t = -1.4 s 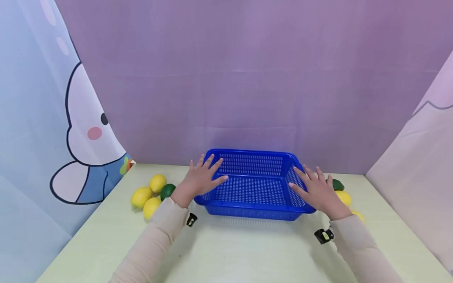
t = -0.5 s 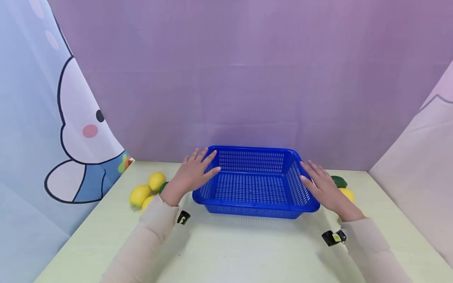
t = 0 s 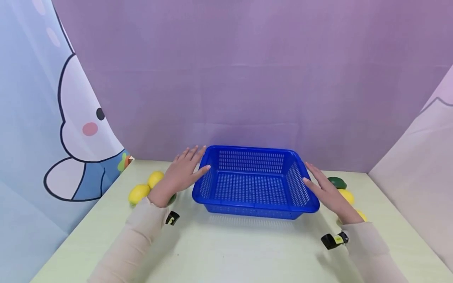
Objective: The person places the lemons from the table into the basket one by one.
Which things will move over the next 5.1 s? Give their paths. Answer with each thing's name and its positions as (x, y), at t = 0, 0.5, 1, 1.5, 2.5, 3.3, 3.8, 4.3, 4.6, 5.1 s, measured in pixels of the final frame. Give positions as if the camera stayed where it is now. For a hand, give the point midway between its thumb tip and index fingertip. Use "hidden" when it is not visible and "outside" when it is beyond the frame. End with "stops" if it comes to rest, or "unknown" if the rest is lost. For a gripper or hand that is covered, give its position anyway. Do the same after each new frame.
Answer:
dark green lemon: (169, 197) (169, 197) (169, 197) (169, 197) (169, 191) (172, 186) (173, 186) (172, 184) (173, 181) (174, 168)
left hand: (205, 158) (195, 156) (182, 160) (177, 171) (174, 185) (173, 188) (173, 190) (173, 188) (174, 184) (175, 172)
right hand: (305, 170) (310, 172) (308, 176) (307, 178) stops

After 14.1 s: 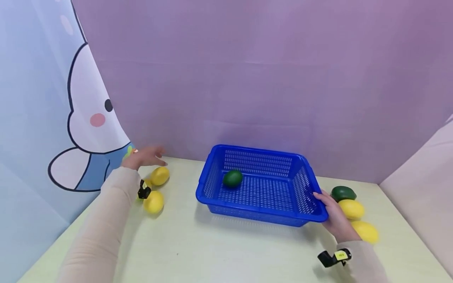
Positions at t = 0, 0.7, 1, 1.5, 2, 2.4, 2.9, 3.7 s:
yellow lemon: (160, 176) (160, 176) (160, 176) (160, 176) (161, 176) (162, 176) (164, 168) (179, 153)

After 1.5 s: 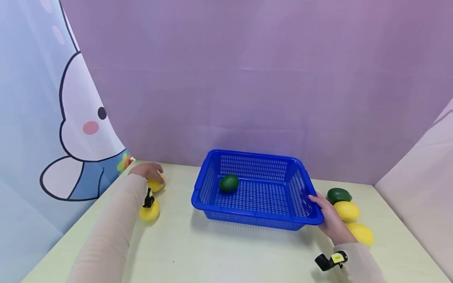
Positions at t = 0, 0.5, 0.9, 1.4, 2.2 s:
yellow lemon: (155, 182) (156, 182) (157, 183) (159, 174) (174, 158)
left hand: (162, 178) (162, 180) (163, 180) (167, 172) (180, 158)

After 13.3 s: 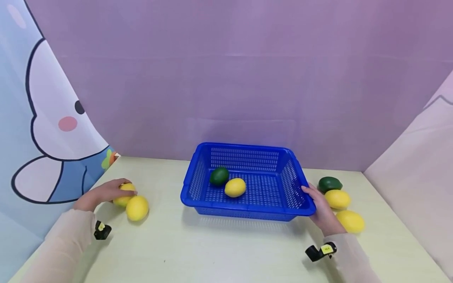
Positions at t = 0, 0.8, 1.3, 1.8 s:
yellow lemon: (125, 195) (123, 192) (127, 179) (137, 171)
left hand: (131, 190) (131, 186) (135, 173) (145, 166)

